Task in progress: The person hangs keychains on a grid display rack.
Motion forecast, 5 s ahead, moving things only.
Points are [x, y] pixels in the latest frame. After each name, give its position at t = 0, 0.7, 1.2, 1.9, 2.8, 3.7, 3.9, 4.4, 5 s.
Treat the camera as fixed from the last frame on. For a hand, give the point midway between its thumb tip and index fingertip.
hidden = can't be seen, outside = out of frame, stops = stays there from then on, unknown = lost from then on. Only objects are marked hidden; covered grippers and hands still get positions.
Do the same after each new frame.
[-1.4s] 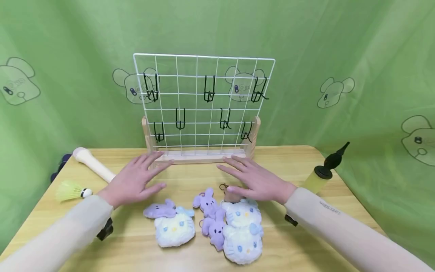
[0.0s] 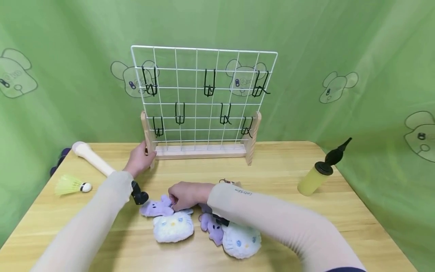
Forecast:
purple plush bunny keychain: [157, 208] [157, 208] [165, 205] [185, 188] [176, 159] [179, 151] [182, 148] [183, 141] [183, 138]
right hand: [187, 205] [190, 203] [192, 193] [193, 166] [184, 129] [190, 120] [192, 119] [197, 117] [203, 126]

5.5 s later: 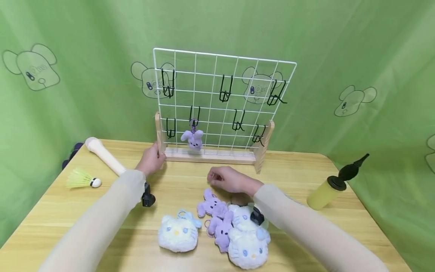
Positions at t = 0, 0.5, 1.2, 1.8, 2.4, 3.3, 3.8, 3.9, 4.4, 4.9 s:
purple plush bunny keychain: [213, 205] [210, 207] [209, 208] [210, 208] [221, 193] [245, 159] [237, 149] [236, 148] [232, 144] [232, 143]
right hand: [220, 180] [222, 197] [223, 199] [225, 197] [238, 176] [259, 132] [255, 124] [254, 124] [251, 124] [252, 128]

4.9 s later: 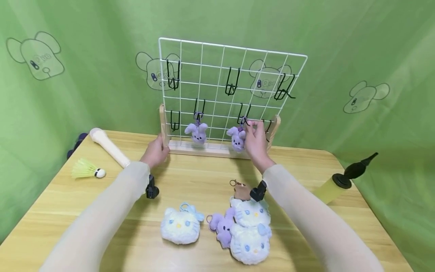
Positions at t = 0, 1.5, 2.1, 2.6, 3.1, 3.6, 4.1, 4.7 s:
white plush cat keychain: [181, 226] [181, 227] [185, 224] [186, 222] [183, 219] [185, 189] [175, 139] [163, 114]
right hand: [257, 124] [194, 205] [197, 204] [201, 200] [205, 187] [205, 157] [193, 104] [184, 80]

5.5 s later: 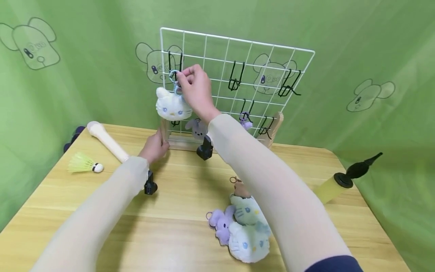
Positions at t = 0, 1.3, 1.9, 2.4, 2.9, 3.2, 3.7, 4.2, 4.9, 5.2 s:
white plush cat keychain: [248, 211] [252, 212] [251, 214] [252, 214] [252, 212] [252, 208] [251, 200] [252, 171] [234, 119] [230, 114]
right hand: [192, 76] [247, 191] [246, 196] [248, 196] [254, 192] [259, 183] [264, 171] [267, 134] [254, 82] [250, 79]

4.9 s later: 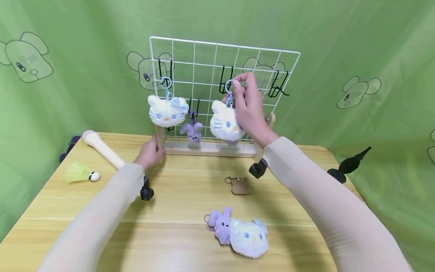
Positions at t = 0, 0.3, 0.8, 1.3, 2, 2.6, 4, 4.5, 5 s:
white plush cat keychain: [226, 122] [222, 117] [218, 116] [219, 114] stops
white plush cat keychain: [249, 238] [249, 238] [249, 238] [249, 238] [249, 238] [249, 238] [252, 244] [252, 244] [251, 248]
right hand: [243, 84] [239, 82] [239, 85] [240, 87] [253, 101] [248, 207] [260, 222] [259, 221] [257, 229]

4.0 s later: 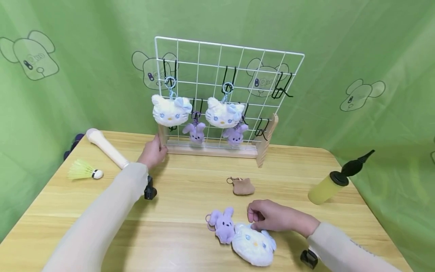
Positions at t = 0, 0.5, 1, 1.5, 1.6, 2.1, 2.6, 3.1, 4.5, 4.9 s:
white plush cat keychain: [254, 245] [253, 244] [253, 249] [250, 253] [250, 253] [250, 252] [250, 250] [255, 235] [277, 123] [270, 118]
right hand: [261, 223] [260, 222] [258, 230] [254, 231] [255, 230] [258, 228] [258, 213] [262, 197] [302, 90] [295, 87]

